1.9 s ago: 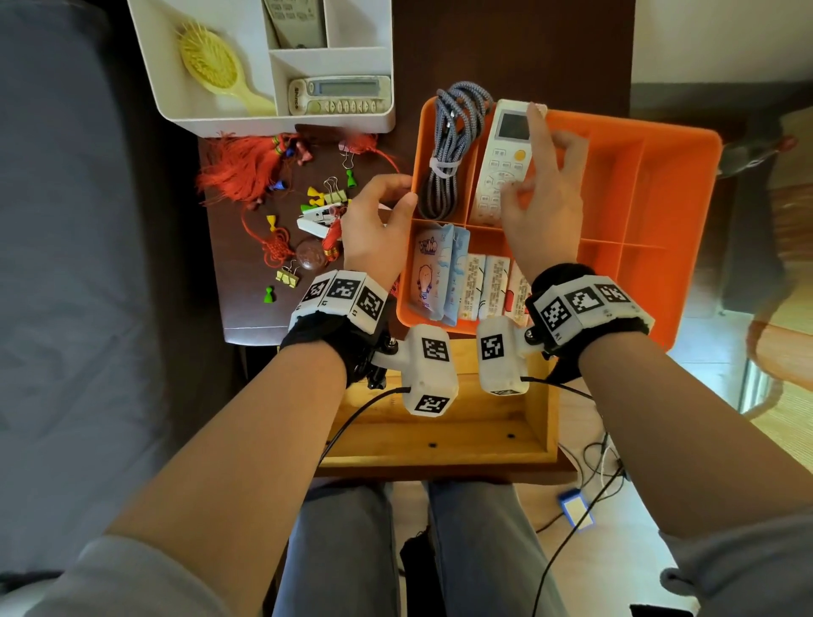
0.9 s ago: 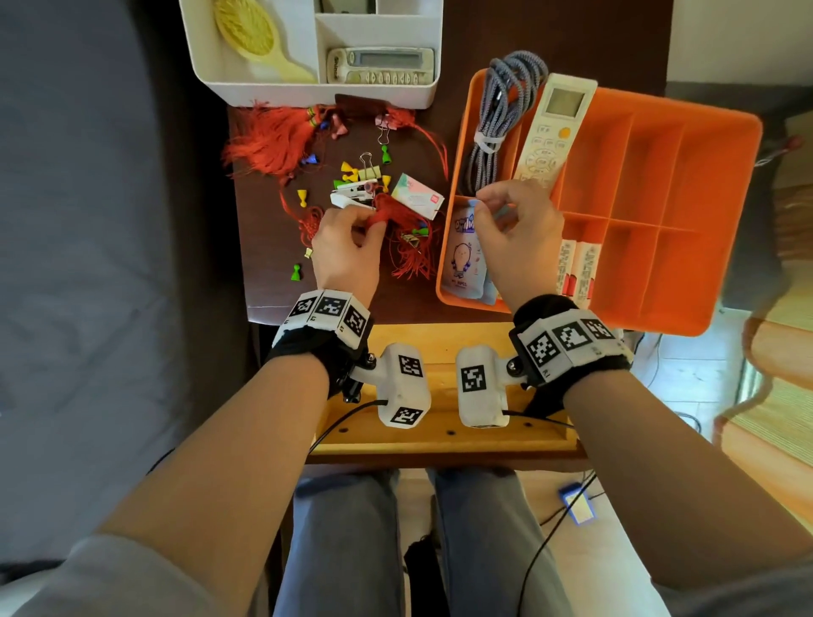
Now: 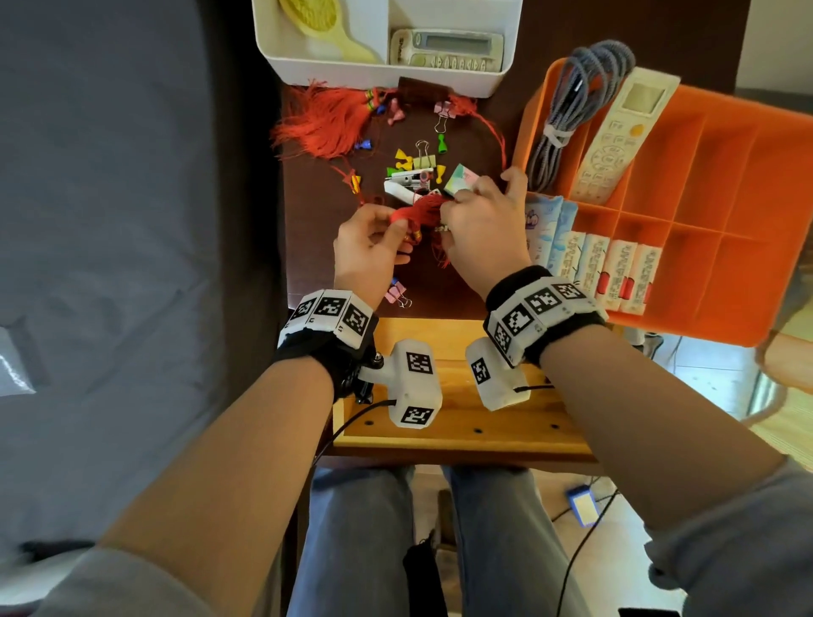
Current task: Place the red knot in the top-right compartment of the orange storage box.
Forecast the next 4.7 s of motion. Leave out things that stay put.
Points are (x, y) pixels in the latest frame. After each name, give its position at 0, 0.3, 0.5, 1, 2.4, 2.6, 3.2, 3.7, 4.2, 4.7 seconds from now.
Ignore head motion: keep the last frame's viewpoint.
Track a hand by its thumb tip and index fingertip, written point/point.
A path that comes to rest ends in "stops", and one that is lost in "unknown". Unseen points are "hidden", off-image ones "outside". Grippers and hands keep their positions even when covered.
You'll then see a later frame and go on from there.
red tassel knot with round wooden pendant: (417, 215) (410, 216) (403, 214) (410, 203) (494, 224) (510, 251) (513, 233) (500, 222) (481, 236) (567, 244)
left hand: (397, 218)/(400, 219) (395, 217)/(404, 222) (394, 212)/(403, 219) (414, 199)/(418, 212) (451, 220)/(452, 222) (470, 232)/(480, 229) (454, 204)/(433, 248) (470, 207)/(472, 212) (448, 224)/(448, 196) (529, 255)/(534, 246)
right hand: (452, 221)/(456, 219) (461, 216)/(474, 220) (461, 202)/(472, 207) (427, 219)/(420, 195) (558, 219)/(539, 214) (522, 242)/(496, 200) (510, 217)/(496, 231) (492, 230)/(476, 255) (492, 223)/(462, 198) (556, 189)/(528, 203)

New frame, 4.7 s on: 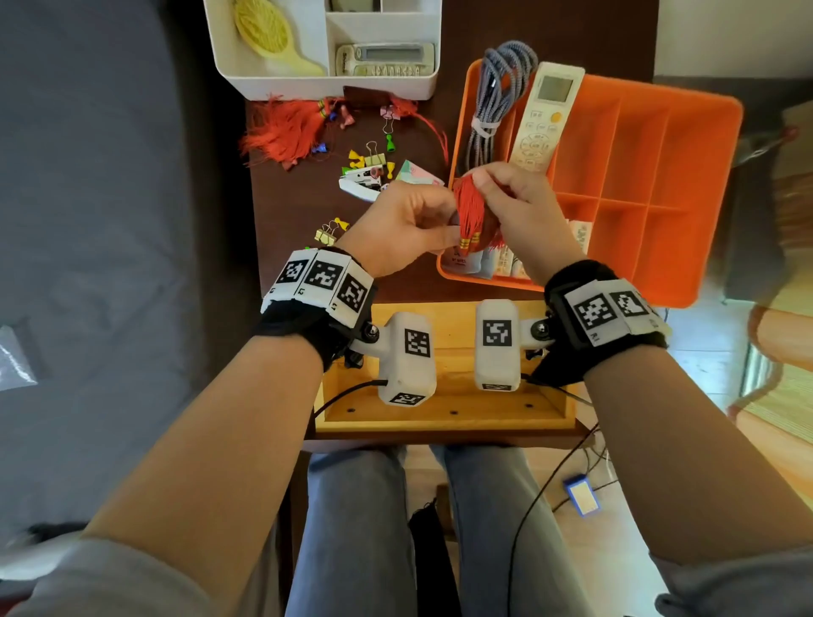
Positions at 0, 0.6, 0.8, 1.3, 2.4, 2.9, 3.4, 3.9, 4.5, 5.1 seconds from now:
red tassel knot with round wooden pendant: (471, 214) (503, 204) (516, 198) (597, 157) (573, 147) stops
left hand: (457, 232)/(463, 225) (500, 209)/(503, 193) (513, 200)/(517, 185) (505, 132)/(503, 124) (462, 145)/(467, 126) (458, 151)/(463, 133) (426, 156)/(431, 145) (407, 127)/(405, 94) (397, 123)/(397, 111) (404, 115)/(409, 109)
right hand: (475, 172)/(454, 187) (505, 229)/(484, 211) (525, 208)/(496, 202) (594, 147)/(581, 155) (569, 170)/(553, 157) (593, 163)/(575, 150) (521, 165)/(509, 172) (492, 150)/(483, 156) (483, 145)/(476, 149) (472, 139)/(469, 136)

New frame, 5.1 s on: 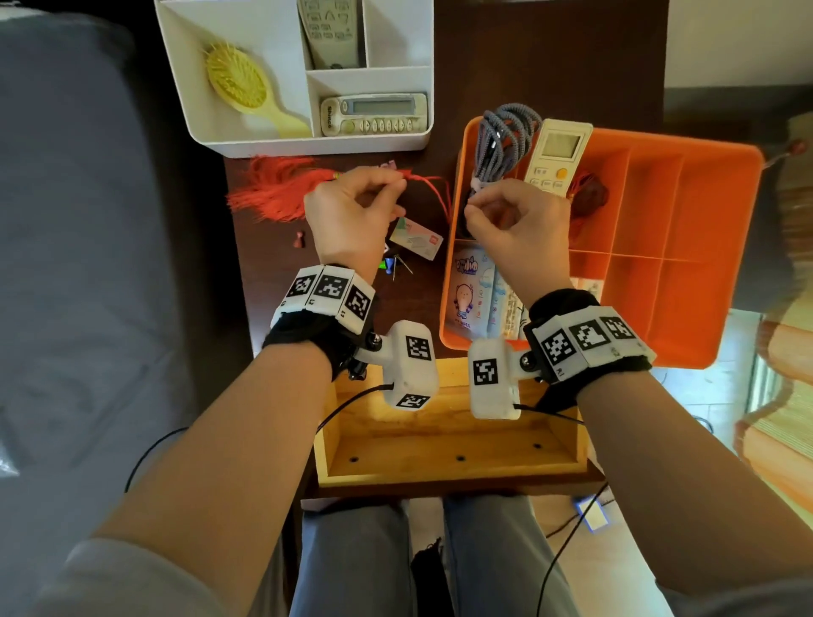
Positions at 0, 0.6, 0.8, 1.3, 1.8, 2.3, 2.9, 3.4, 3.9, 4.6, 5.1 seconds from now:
red tassel knot with oblong wooden pendant: (324, 182) (360, 199) (375, 205) (397, 211) (395, 212) (379, 238) (404, 268) (447, 276) (491, 251) (679, 209) (635, 202)
left hand: (397, 180)/(403, 174) (378, 208)/(384, 187) (373, 229)/(373, 177) (405, 222)/(396, 209) (401, 225)/(406, 239) (371, 239)/(376, 245) (393, 284)/(399, 275) (431, 301)/(448, 288) (474, 271)/(481, 256) (568, 234)/(570, 214) (563, 234)/(575, 219)
right hand: (473, 204)/(468, 200) (409, 206)/(402, 220) (413, 205)/(405, 201) (427, 192)/(418, 196) (424, 225)/(403, 236) (411, 265)/(409, 282) (411, 258)/(383, 249) (449, 242)/(434, 255) (503, 254)/(471, 268) (667, 213)/(646, 225) (652, 193)/(635, 209)

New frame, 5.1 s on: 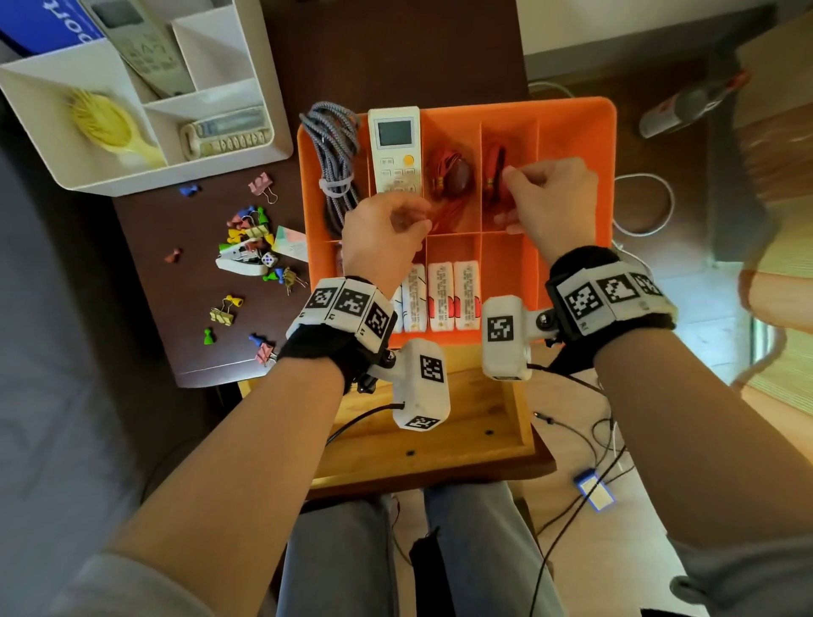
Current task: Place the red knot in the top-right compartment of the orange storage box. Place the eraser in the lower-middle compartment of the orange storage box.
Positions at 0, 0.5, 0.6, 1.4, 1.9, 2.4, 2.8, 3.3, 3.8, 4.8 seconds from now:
small white and blue stapler: (241, 258) (241, 258) (241, 258) (241, 258) (246, 261) (257, 263) (238, 277) (247, 259) (309, 244) (330, 269)
pink and green eraser: (291, 243) (291, 243) (291, 243) (291, 243) (291, 243) (291, 243) (291, 243) (291, 244) (292, 244) (274, 250)
left hand: (426, 220)/(433, 204) (425, 223)/(434, 207) (423, 223)/(434, 208) (319, 237)/(335, 223) (251, 285)/(238, 247) (256, 277)/(241, 252) (245, 291)/(235, 262) (251, 282)/(244, 250) (288, 260)/(271, 223) (291, 280)/(259, 225)
right hand: (509, 164)/(498, 183) (513, 191)/(503, 148) (514, 190)/(501, 160) (409, 232)/(399, 236) (326, 255)/(321, 258) (322, 250)/(317, 253) (235, 276)/(236, 278) (223, 275)/(234, 241) (278, 230)/(295, 227) (294, 252)/(319, 246)

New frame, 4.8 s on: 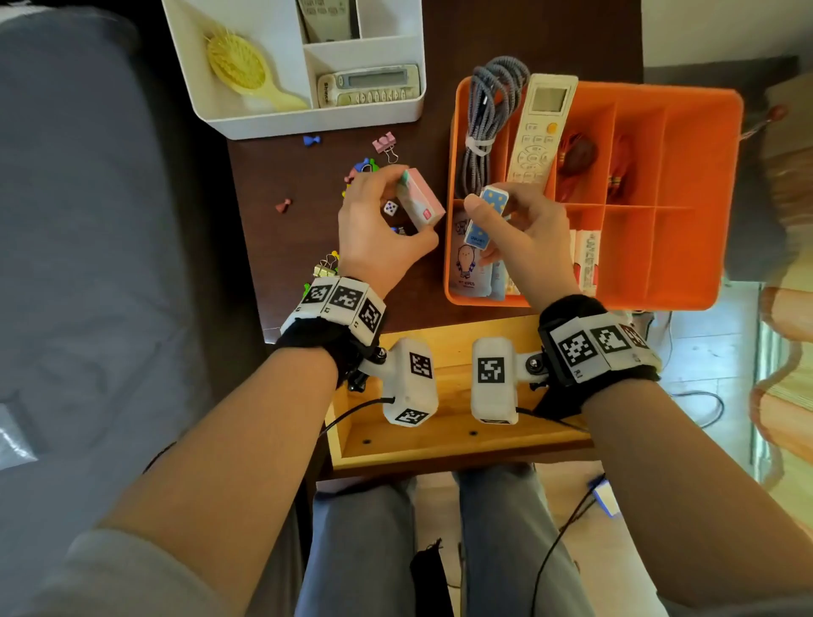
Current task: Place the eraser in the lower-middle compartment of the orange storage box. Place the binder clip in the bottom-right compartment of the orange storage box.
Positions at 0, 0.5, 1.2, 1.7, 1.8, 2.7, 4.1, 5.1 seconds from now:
small white and blue stapler: (486, 218) (570, 252) (654, 265) (632, 263) (631, 263) (636, 263) (623, 272) (623, 272)
pink and green eraser: (420, 198) (516, 238) (618, 263) (607, 267) (604, 265) (611, 265) (600, 272) (600, 272)
blue game pawn: hidden (353, 298) (353, 298) (353, 298) (353, 298) (353, 298) (353, 298) (377, 291)
left hand: (432, 230)/(406, 173) (523, 266)/(505, 204) (615, 282)/(617, 233) (612, 286)/(601, 250) (607, 279)/(594, 250) (614, 268)/(606, 249) (375, 314)/(356, 311) (365, 299)/(369, 310)
right hand: (468, 193)/(474, 196) (548, 229)/(553, 213) (624, 283)/(640, 250) (619, 271)/(626, 256) (619, 273)/(626, 258) (629, 261)/(624, 243) (437, 257)/(431, 263) (419, 264)/(414, 270)

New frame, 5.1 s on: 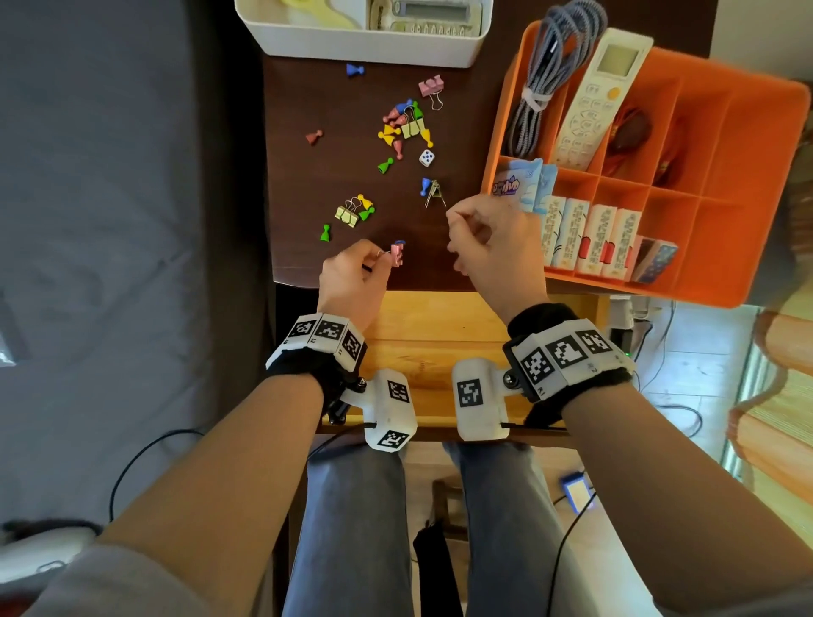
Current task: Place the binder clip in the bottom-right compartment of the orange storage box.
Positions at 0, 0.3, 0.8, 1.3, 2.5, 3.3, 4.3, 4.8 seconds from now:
pink binder clip: (396, 254) (402, 238) (386, 214) (342, 185) (415, 221) hidden (518, 187) (504, 143)
yellow binder clip: (347, 215) (347, 215) (347, 215) (347, 215) (351, 216) (459, 168) (497, 177) (490, 132)
yellow binder clip: (436, 193) (436, 193) (436, 193) (436, 193) (436, 193) (436, 193) (450, 144) (470, 108)
blue game pawn: (400, 243) (399, 229) (397, 206) (395, 182) (389, 182) hidden hidden hidden
left hand: (388, 248)/(390, 262) (389, 240)/(398, 242) (370, 208)/(382, 214) (325, 184)/(335, 191) (350, 209)/(347, 206) (413, 168)/(410, 156) (452, 134)/(443, 147) (433, 89)/(434, 76)
right hand: (456, 214)/(448, 220) (392, 239)/(389, 232) (396, 202)/(382, 204) (398, 165)/(391, 186) (405, 202)/(394, 209) (449, 148)/(440, 164) (498, 149)/(478, 143) (478, 98)/(466, 97)

